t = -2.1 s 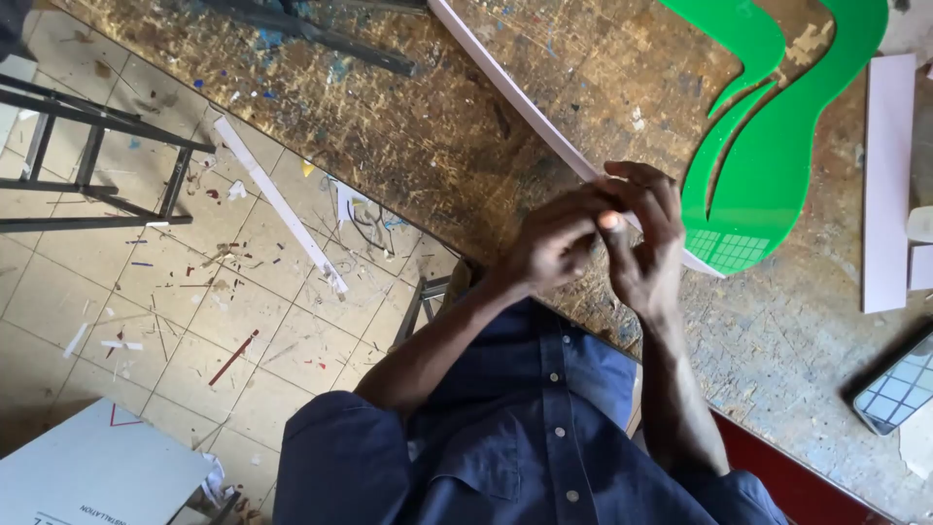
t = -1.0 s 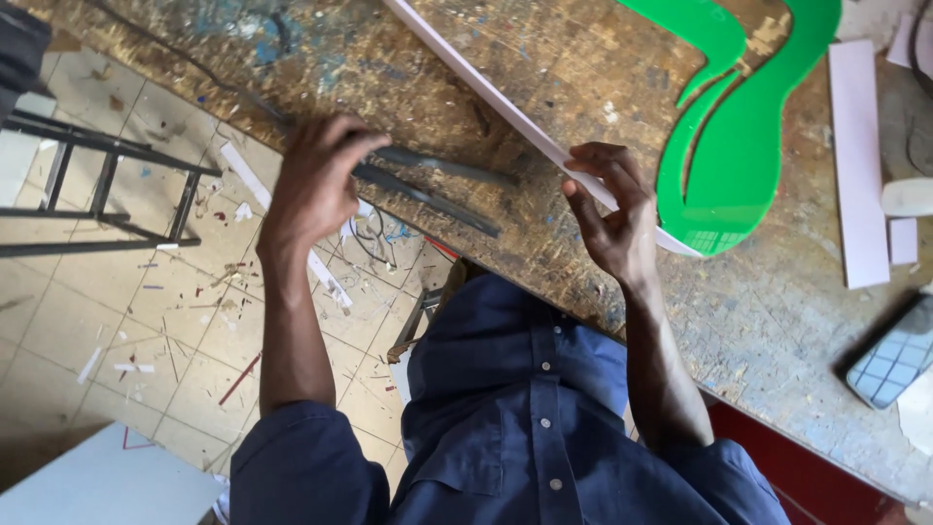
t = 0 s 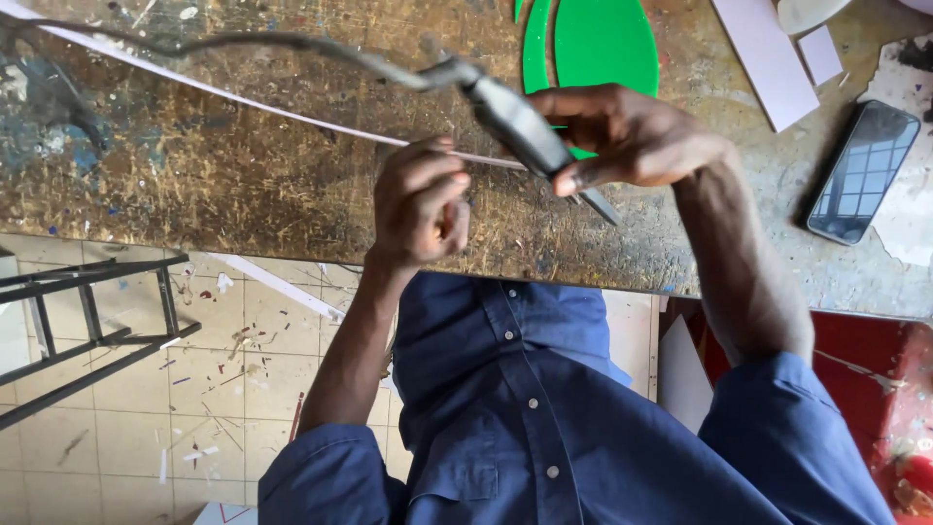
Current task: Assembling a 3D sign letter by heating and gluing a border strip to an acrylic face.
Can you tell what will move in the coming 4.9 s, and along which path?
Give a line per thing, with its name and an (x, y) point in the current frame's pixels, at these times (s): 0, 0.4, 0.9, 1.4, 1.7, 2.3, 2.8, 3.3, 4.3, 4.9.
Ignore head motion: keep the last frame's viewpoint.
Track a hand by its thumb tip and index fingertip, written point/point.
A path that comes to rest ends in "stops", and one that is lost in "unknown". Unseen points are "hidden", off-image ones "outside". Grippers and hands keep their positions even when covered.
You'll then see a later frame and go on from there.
long white border strip: (189, 82) (202, 74) (251, 73) (326, 111) (349, 98) (352, 101) (352, 97) (354, 100) stops
black corded hair straightener: (532, 139) (680, 152) (895, 81) (814, 28) (789, 62) (760, 69) (751, 88) (752, 99) (748, 76) (735, 64)
left hand: (449, 187)/(458, 182) (497, 148)/(576, 129) (536, 161)/(585, 150) (586, 168)/(594, 148) (604, 148)/(609, 135) (605, 148)/(610, 141) (611, 147)/(615, 135) (596, 171)/(644, 115) (591, 166)/(640, 104) (591, 169)/(640, 108)
right hand: (558, 196)/(509, 142) (638, 234)/(643, 223) (755, 172)/(838, 59) (733, 148)/(730, 89) (735, 179)/(770, 96) (698, 187)/(739, 109) (687, 206)/(727, 114) (729, 179)/(734, 112) (747, 160)/(737, 112) (737, 139)/(730, 104)

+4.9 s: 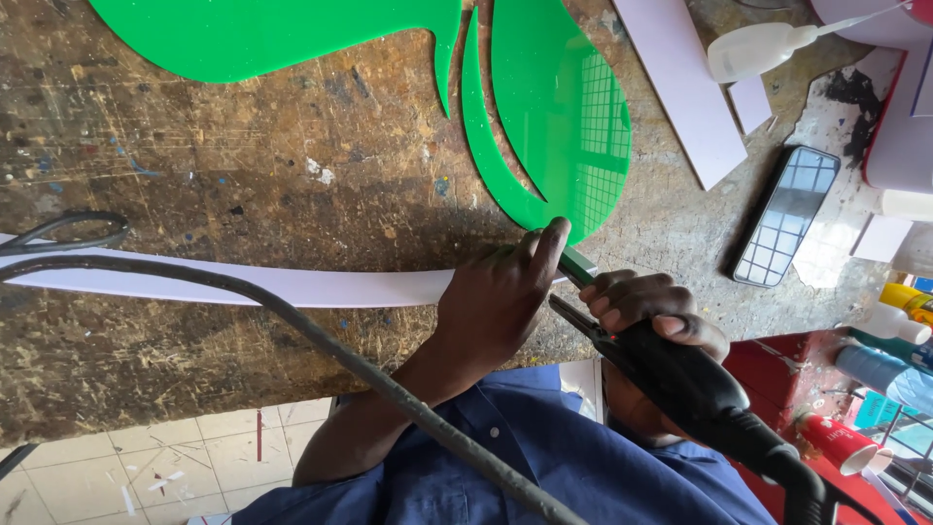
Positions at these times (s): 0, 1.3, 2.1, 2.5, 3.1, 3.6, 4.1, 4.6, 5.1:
long white border strip: (204, 284) (193, 280) (160, 303) (132, 297) (77, 313) outside (0, 264) (46, 138) (44, 164)
black corded hair straightener: (671, 372) (673, 367) (638, 344) (672, 379) (517, 227) (500, 200) (515, 455) (503, 453) (490, 454)
left hand: (517, 275)/(565, 216) (547, 261)/(568, 221) (542, 273)/(556, 260) (533, 261)/(554, 236) (504, 246)/(498, 220) (440, 242)/(462, 211) (451, 226)/(499, 187) (432, 186)/(430, 199) (473, 248)/(460, 222)
right hand: (673, 395)/(664, 338) (713, 428)/(662, 314) (665, 405)/(625, 290) (705, 453)/(625, 319) (565, 260)/(566, 205) outside/(622, 372) outside/(519, 356) outside/(514, 352) outside/(508, 360)

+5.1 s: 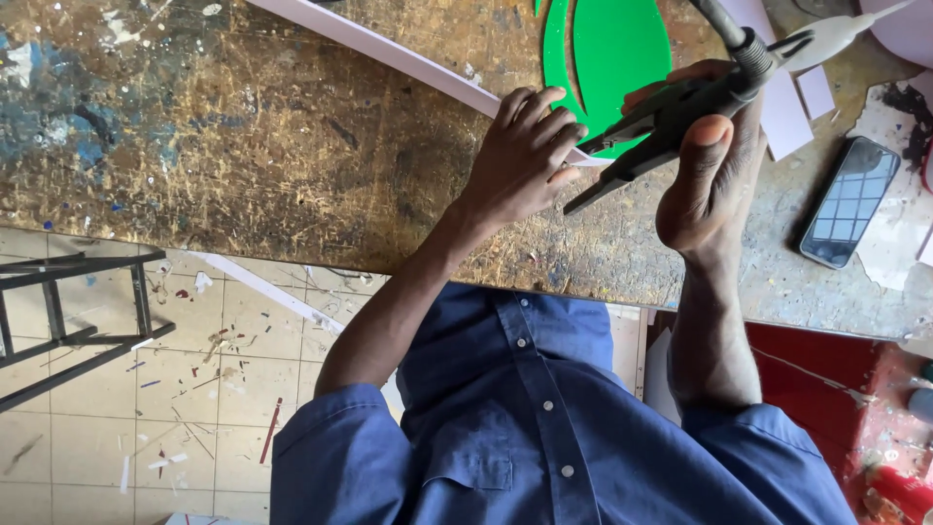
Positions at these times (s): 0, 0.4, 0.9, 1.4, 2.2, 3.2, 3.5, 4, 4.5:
long white border strip: (313, 17) (300, 6) (322, 14) outside outside outside outside outside outside
left hand: (580, 165)/(578, 131) (582, 157)/(580, 131) (575, 152)/(574, 139) (591, 163)/(608, 85) (571, 174)/(561, 134) (583, 162)/(559, 140) (584, 166)/(565, 135) (589, 166)/(572, 129) (591, 167)/(575, 132)
right hand: (716, 122)/(672, 83) (736, 114)/(685, 80) (726, 114)/(666, 83) (732, 124)/(669, 83) (724, 140)/(662, 85) (735, 130)/(672, 89) (729, 135)/(666, 90) (727, 143)/(671, 98) (724, 149)/(670, 100)

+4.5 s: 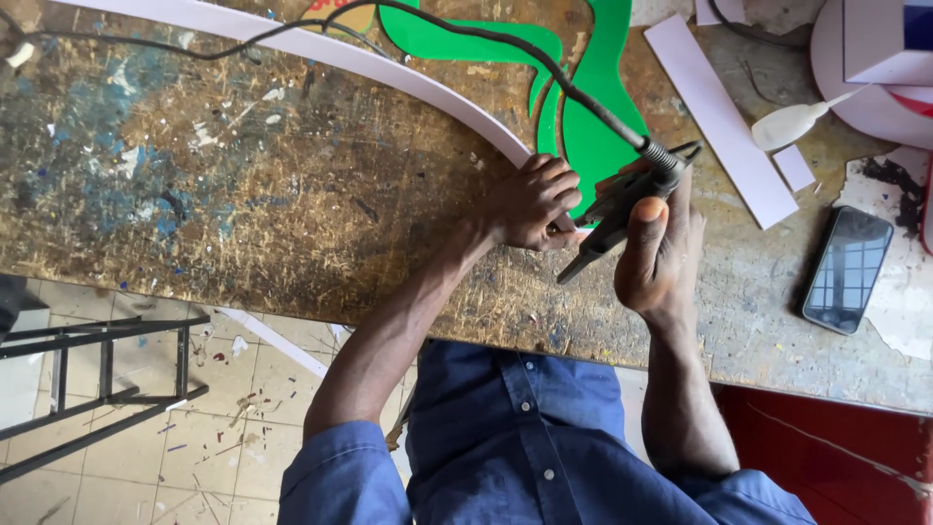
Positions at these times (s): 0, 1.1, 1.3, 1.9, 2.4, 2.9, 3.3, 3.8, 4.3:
long white border strip: (313, 47) (216, 24) (211, 19) (207, 15) (190, 12) (302, 33) (357, 90) (433, 81) (449, 78)
black corded hair straightener: (624, 204) (576, 208) (459, 212) (271, 179) (272, 169) stops
green acrylic letter face: (595, 102) (595, 102) (595, 102) (595, 102) (595, 102) (618, 99) (536, 143) (521, 146) (509, 155)
left hand: (583, 237)/(567, 206) (587, 233)/(592, 194) (590, 241)/(581, 203) (587, 240)/(573, 202) (587, 237)/(577, 198) (519, 172)/(552, 175) (568, 218)/(574, 221) (572, 209)/(590, 219) (600, 208)/(643, 214)
right hand: (655, 216)/(623, 179) (564, 257)/(570, 169) (415, 289)/(402, 278) (295, 252)/(279, 255) (612, 187)/(606, 162) (610, 208)/(610, 170) (633, 209)/(603, 176) (646, 277)/(652, 241) (645, 257)/(651, 242)

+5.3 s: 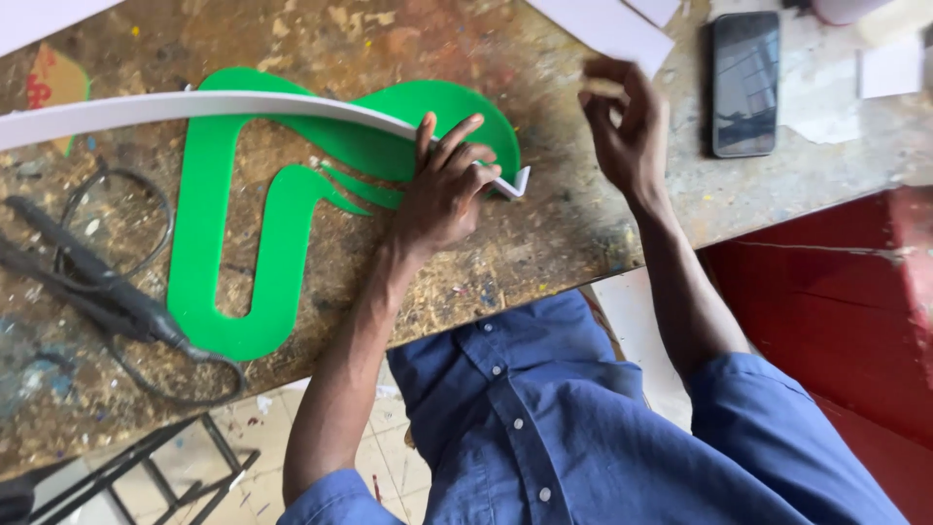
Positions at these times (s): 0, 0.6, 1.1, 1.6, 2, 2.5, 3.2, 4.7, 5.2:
long white border strip: (204, 104) (247, 105) (289, 105) (314, 115) (319, 117) (321, 117) (319, 116) (186, 110) (216, 96)
translucent glue squeeze bottle: hidden hidden (565, 93) (525, 112) (521, 111) (524, 108) (528, 111) hidden hidden
left hand: (475, 178)/(494, 177) (489, 186)/(490, 185) (496, 191)/(497, 188) (499, 193)/(496, 186) (498, 196)/(497, 186) (499, 195)/(496, 185) (497, 195)/(495, 188) (483, 174)/(487, 175) (482, 160)/(494, 160)

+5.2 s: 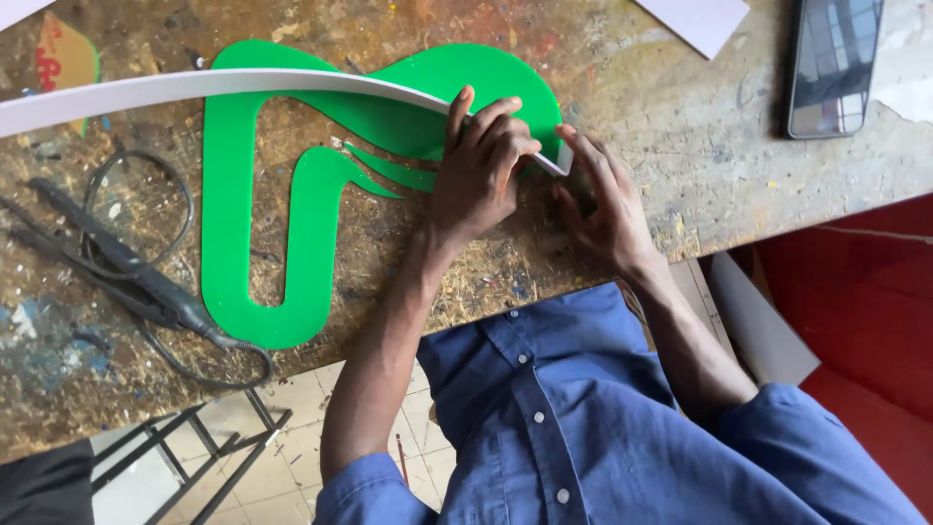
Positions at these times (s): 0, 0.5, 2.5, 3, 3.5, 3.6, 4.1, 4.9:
long white border strip: (226, 82) (269, 81) (301, 146) (313, 146) (332, 122) (331, 124) (346, 142) (354, 133)
left hand: (518, 147)/(532, 149) (541, 124)/(556, 129) (568, 99)/(589, 82) (562, 104)/(586, 91) (574, 87)/(594, 66) (582, 89)/(597, 61) (583, 91)/(586, 90) (581, 103)/(587, 98)
right hand: (562, 187)/(563, 133) (583, 151)/(588, 112) (630, 111)/(616, 90) (631, 103)/(602, 86) (623, 115)/(631, 90) (631, 111)/(625, 83) (622, 105)/(630, 109) (619, 102)/(622, 98)

